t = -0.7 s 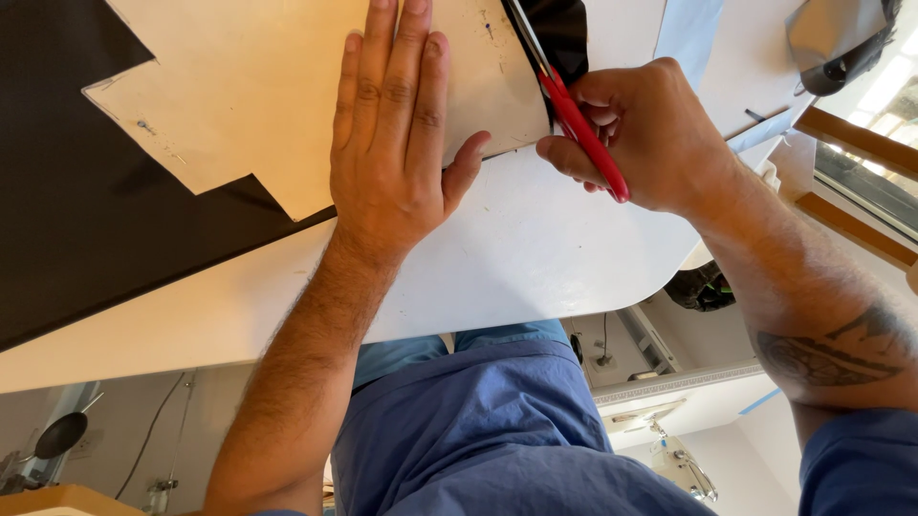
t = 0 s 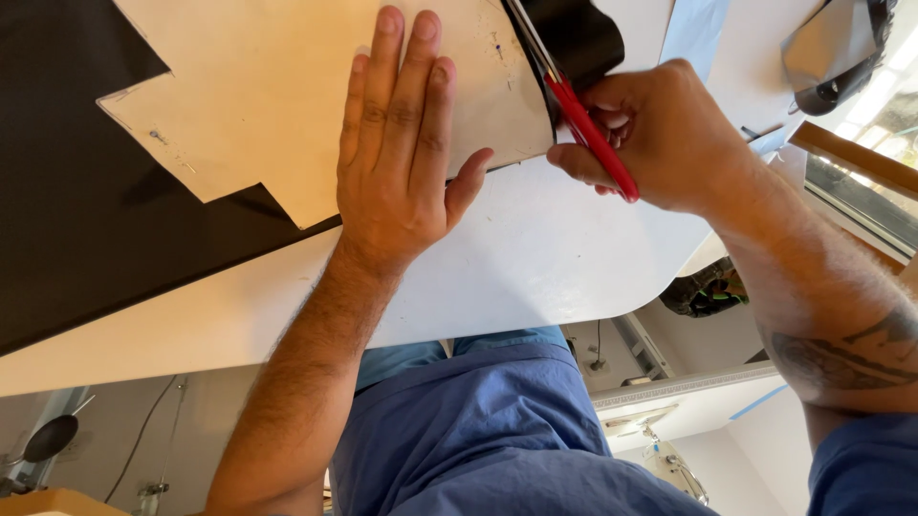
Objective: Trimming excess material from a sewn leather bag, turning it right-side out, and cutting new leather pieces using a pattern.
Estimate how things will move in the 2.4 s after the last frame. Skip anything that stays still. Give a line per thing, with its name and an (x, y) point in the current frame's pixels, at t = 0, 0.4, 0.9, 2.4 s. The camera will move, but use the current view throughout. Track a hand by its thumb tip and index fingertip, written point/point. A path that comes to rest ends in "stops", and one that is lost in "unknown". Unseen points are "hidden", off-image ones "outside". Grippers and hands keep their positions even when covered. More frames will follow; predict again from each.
red-handled scissors: (568, 100) (559, 69) (550, 48) outside
right hand: (549, 157)/(584, 155) (539, 125)/(576, 130) (536, 109)/(574, 119) (559, 65)/(561, 18)

